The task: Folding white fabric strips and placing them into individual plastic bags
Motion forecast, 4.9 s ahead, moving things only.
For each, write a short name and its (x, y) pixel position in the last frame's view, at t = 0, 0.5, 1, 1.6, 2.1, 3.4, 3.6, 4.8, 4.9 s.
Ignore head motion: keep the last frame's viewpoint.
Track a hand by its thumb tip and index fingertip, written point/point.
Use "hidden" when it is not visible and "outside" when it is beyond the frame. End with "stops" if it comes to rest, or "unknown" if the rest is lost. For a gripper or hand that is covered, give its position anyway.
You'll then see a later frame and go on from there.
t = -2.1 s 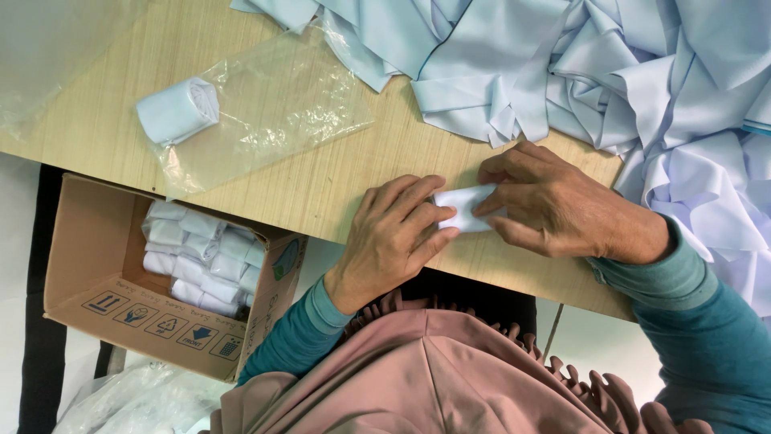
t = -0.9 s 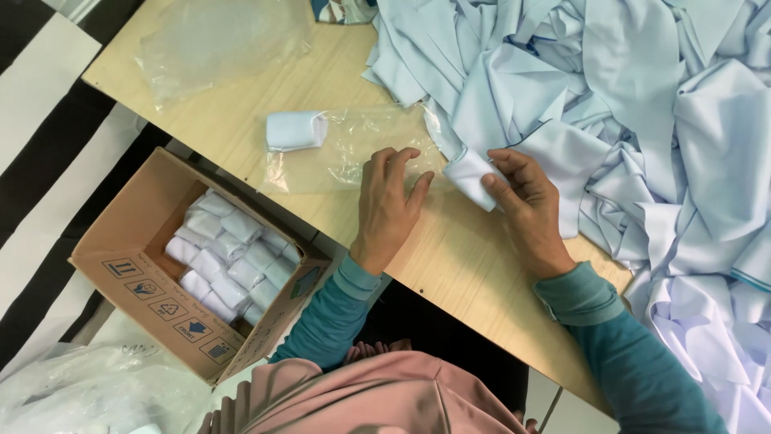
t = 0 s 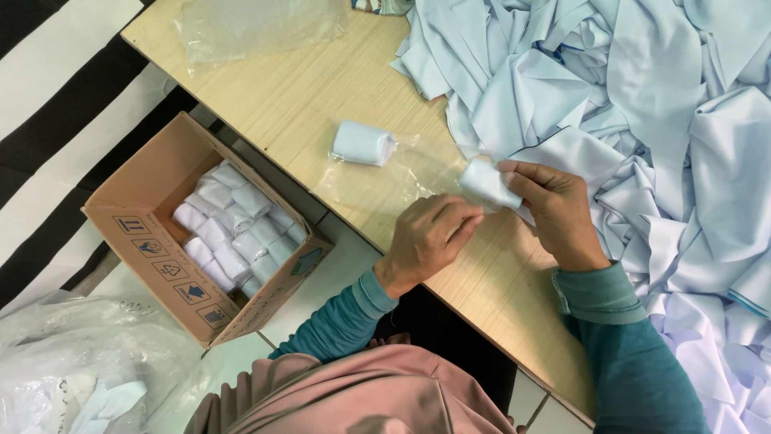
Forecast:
rolled white fabric: (488, 183) (440, 208) (435, 229) (434, 247) (417, 250) (370, 200) (343, 170) (332, 154) (332, 154)
rolled white fabric: (363, 143) (365, 187) (364, 202) (395, 198) (396, 192) (393, 169) (365, 141) (344, 123) (344, 123)
clear plastic bag: (407, 176) (427, 215) (431, 231) (452, 240) (447, 234) (442, 219) (417, 188) (387, 156) (387, 156)
layered white fabric pieces: (732, 169) (732, 169) (732, 169) (732, 169) (732, 169) (732, 169) (732, 169) (734, 204) (738, 201)
left hand: (479, 216)/(479, 211) (504, 258)/(507, 249) (397, 227)/(406, 214) (390, 216)/(392, 191) (395, 221)/(402, 205) (440, 245)/(423, 190) (420, 204)/(394, 151) (654, 268)/(667, 261) (661, 250)/(670, 247)
right hand: (502, 181)/(498, 171) (466, 215)/(451, 194) (466, 227)/(447, 211) (463, 251)/(447, 228) (454, 259)/(446, 250) (473, 274)/(450, 213) (521, 258)/(502, 193) (740, 247)/(766, 233) (715, 256)/(725, 248)

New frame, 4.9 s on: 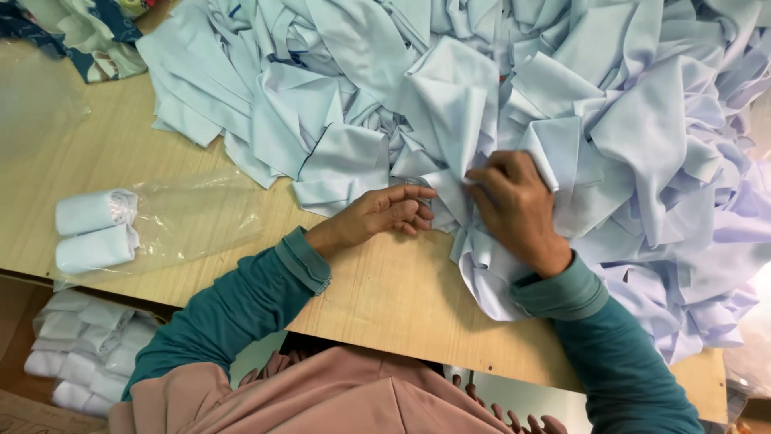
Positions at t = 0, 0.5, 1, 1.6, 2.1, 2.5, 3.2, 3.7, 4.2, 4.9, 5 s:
layered white fabric pieces: (460, 133) (406, 225) (426, 256) (415, 258) (372, 273) (345, 266) (336, 266) (332, 256) (339, 256) stops
left hand: (414, 205)/(433, 193) (402, 204)/(416, 185) (386, 194)/(409, 181) (401, 211)/(409, 196) (336, 211)/(338, 230) (292, 264)/(285, 216) (341, 314)/(347, 301) (273, 277)/(278, 267) (281, 264)/(287, 255) (296, 276)/(288, 277) (288, 276)/(281, 278)
right hand: (471, 184)/(471, 175) (439, 265)/(434, 283) (482, 262)/(453, 270) (458, 260)/(461, 208) (479, 259)/(475, 240) (444, 263)/(438, 227) (442, 273)/(432, 261) (455, 264)/(450, 250) (463, 264)/(468, 257) stops

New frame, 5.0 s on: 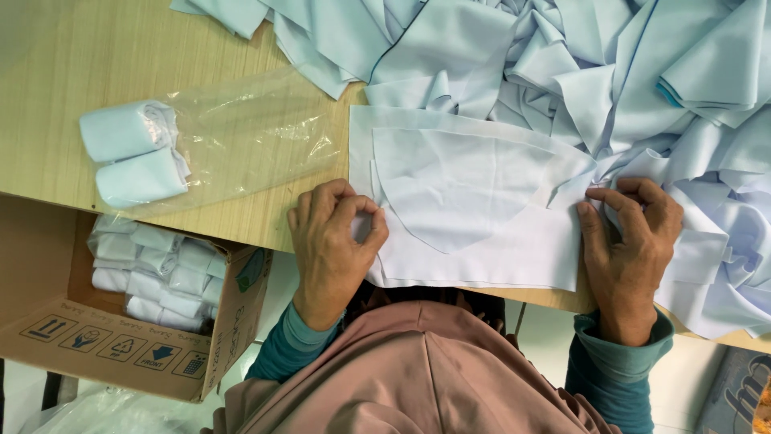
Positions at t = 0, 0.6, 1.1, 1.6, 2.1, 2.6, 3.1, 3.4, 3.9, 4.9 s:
layered white fabric pieces: (467, 201) (462, 199) (484, 210) (480, 208) (479, 207) (484, 207) (483, 209) (483, 212) (488, 214) (488, 230)
left hand: (375, 213)/(369, 215) (356, 209)/(351, 198) (383, 221)/(381, 210) (383, 222)/(381, 210) (383, 221)/(382, 209) (383, 219)/(382, 209) (415, 283)/(424, 265) (409, 278)/(417, 273) (414, 169)/(418, 136) (391, 177)/(407, 177)
right hand: (588, 201)/(596, 192) (561, 211)/(579, 212) (595, 217)/(615, 212) (532, 189)/(555, 184) (560, 186)/(565, 177) (566, 186)/(588, 160) (545, 284)/(559, 263) (536, 300)/(548, 275) (555, 189)/(562, 149) (581, 184)/(584, 176)

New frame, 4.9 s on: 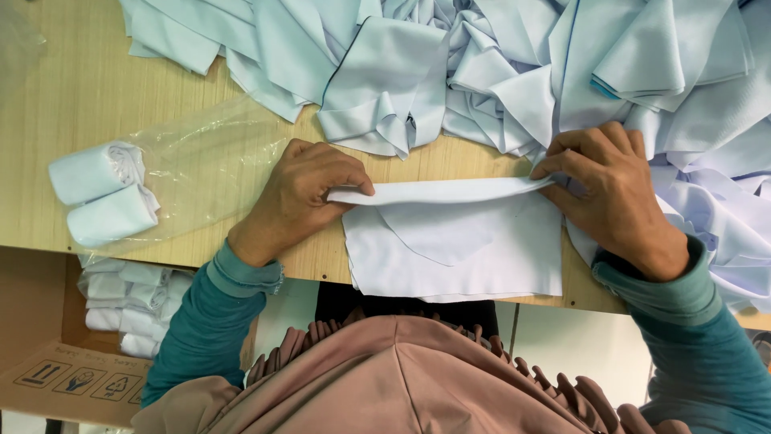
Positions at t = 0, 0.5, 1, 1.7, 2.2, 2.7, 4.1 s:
left hand: (354, 194)/(366, 193) (332, 209)/(365, 211) (335, 223)/(365, 222) (339, 234)/(365, 224) (342, 235)/(365, 225) (364, 249)/(357, 236) (383, 299)/(368, 239)
right hand: (541, 182)/(540, 174) (555, 192)/(542, 197) (562, 221)/(545, 212) (581, 202)/(579, 184) (565, 201)/(561, 190) (535, 289)/(545, 267) (557, 277)/(555, 273)

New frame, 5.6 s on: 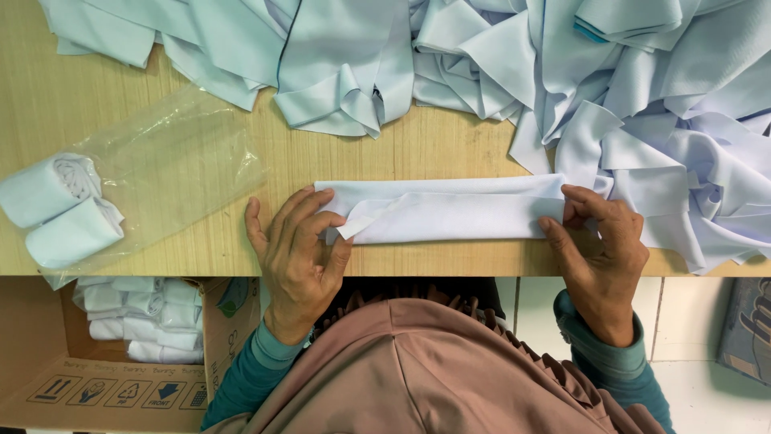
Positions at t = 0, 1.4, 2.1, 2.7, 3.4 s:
layered white fabric pieces: (440, 210) (428, 213) (423, 217) (434, 219) (438, 217)
left hand: (348, 235)/(338, 223) (322, 213)/(316, 214) (330, 208)/(305, 180) (355, 224)/(334, 194) (343, 223)/(327, 218)
right hand: (544, 219)/(568, 193) (461, 228)/(455, 223) (368, 228)/(356, 200) (370, 228)/(359, 199) (368, 222)/(357, 196)

